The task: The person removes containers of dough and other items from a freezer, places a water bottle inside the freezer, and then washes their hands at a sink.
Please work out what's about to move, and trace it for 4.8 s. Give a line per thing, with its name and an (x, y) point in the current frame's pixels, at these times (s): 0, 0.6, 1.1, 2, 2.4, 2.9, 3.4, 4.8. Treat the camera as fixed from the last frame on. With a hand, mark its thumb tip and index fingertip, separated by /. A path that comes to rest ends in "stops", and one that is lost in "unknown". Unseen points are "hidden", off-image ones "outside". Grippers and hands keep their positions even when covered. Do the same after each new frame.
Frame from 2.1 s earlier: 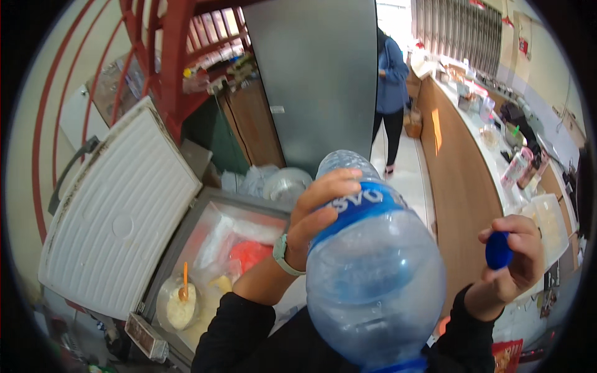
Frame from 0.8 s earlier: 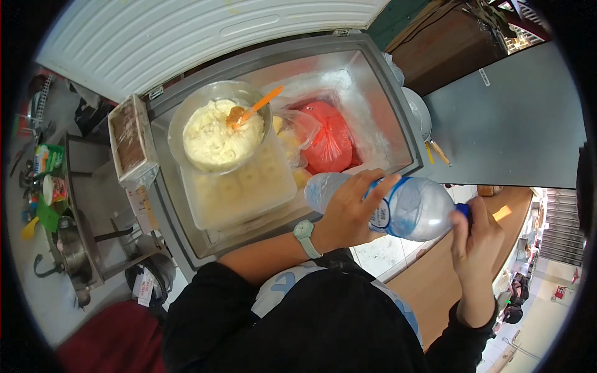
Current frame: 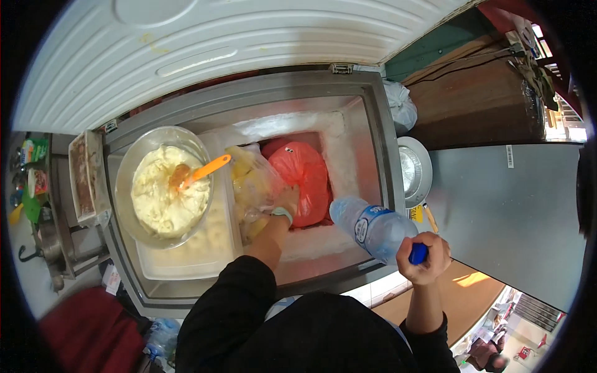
clear water bottle with blue label: (376, 229) (336, 143) (341, 153) (310, 144) stops
blue bottle cap: (419, 253) (364, 144) (370, 152) (313, 144) stops
filled red plastic bag: (302, 182) (301, 181) (300, 181) (299, 183) (301, 182) (301, 190) (299, 239) hidden
left hand: (293, 197)/(294, 188) (295, 204)/(295, 194) (304, 194)/(303, 196) (295, 209)/(296, 192) (292, 202)/(295, 181) (286, 218)/(286, 199) (283, 280)/(287, 263) (347, 366)/(354, 356)
right hand: (406, 239)/(415, 240) (353, 136)/(363, 135) (359, 143)/(369, 143) (322, 167)/(324, 162) (316, 196)/(318, 193) (337, 229)/(339, 220) (289, 317)/(294, 308) outside

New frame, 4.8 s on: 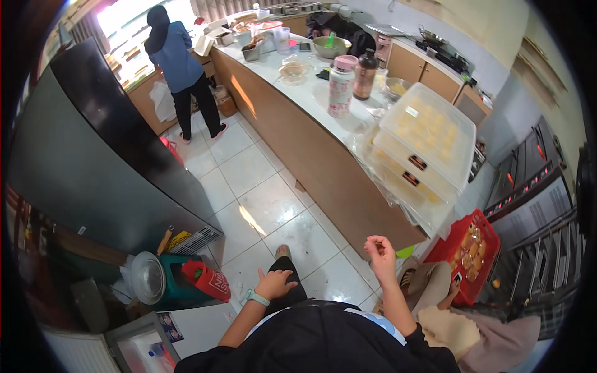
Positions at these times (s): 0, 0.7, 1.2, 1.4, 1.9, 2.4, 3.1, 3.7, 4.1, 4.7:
clear plastic measuring jug: (282, 39) (282, 39) (282, 39) (282, 39) (282, 40) (262, 23) (227, 29) (200, 35) (172, 83) (162, 292)
left hand: (297, 284)/(290, 272) (243, 184)/(243, 173) (227, 134)/(223, 125) (224, 129)/(220, 124) (224, 128)/(220, 128) (231, 120)/(228, 119) (234, 137)/(230, 137) (228, 148)/(222, 149) (213, 191)/(209, 193) (212, 330)/(207, 326)
right hand: (367, 243)/(366, 243) (217, 162)/(212, 151) (236, 74)/(240, 74) (265, 47)/(282, 44) (274, 41)/(290, 35) (258, 33)/(268, 16) (234, 39)/(228, 23) (210, 44)/(206, 25) (190, 93)/(162, 76) (191, 272)/(148, 297)

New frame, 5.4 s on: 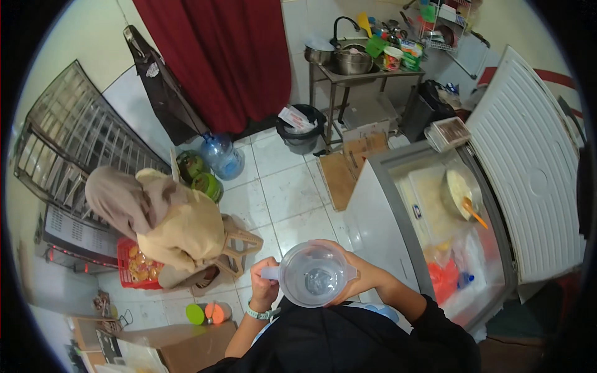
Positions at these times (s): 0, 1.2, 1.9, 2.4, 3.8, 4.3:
clear plastic measuring jug: (313, 274) (322, 39) (331, 36) (329, 33) (318, 44) (318, 44)
left hand: (262, 282)/(274, 275) (335, 34)/(328, 36) (335, 45)/(333, 46) (333, 41)/(333, 37) (358, 104)/(360, 109) (335, 56)/(339, 55)
right hand: (330, 306)/(313, 242) (352, 89)/(360, 89) (319, 99)/(331, 107) (323, 110)/(335, 118) (361, 129)/(372, 131) (354, 86)/(363, 88)

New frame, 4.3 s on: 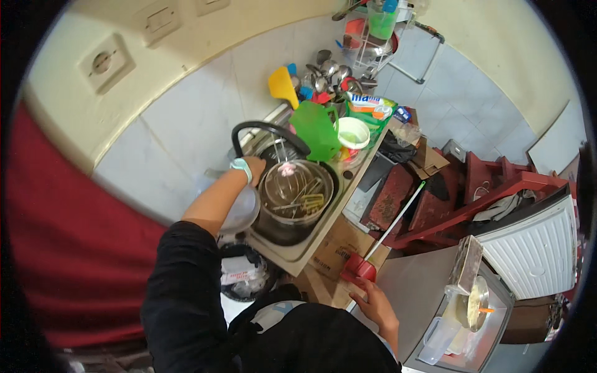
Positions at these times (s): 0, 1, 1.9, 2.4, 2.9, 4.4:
left hand: (251, 181)/(255, 171) (245, 181)/(250, 181) (253, 180)/(252, 177) (279, 170)/(290, 167) (287, 167)/(296, 166) (291, 166)/(294, 156)
right hand: (353, 296)/(360, 281) (317, 253)/(318, 238) (299, 171)/(289, 169) (287, 172)/(278, 171) (286, 176)/(282, 164) (293, 165)/(287, 161)

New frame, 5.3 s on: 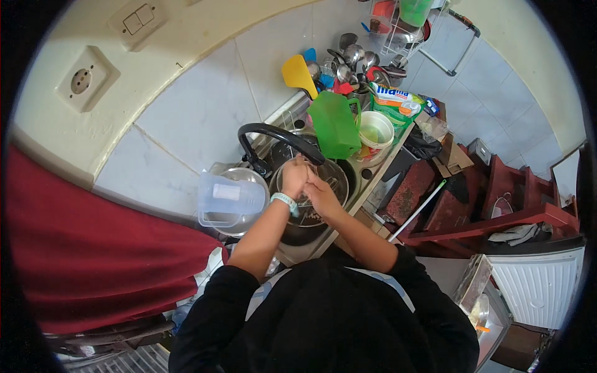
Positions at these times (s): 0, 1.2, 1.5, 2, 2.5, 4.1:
left hand: (308, 164)/(311, 168) (310, 183)/(309, 171) (314, 187)/(314, 170) (306, 170)/(311, 159) (298, 158)/(309, 157) (289, 184)/(305, 179)
right hand: (307, 182)/(299, 173) (293, 167)/(292, 168) (306, 155)/(296, 162) (306, 157)/(297, 159) (302, 172)/(299, 156) (293, 162)/(274, 158)

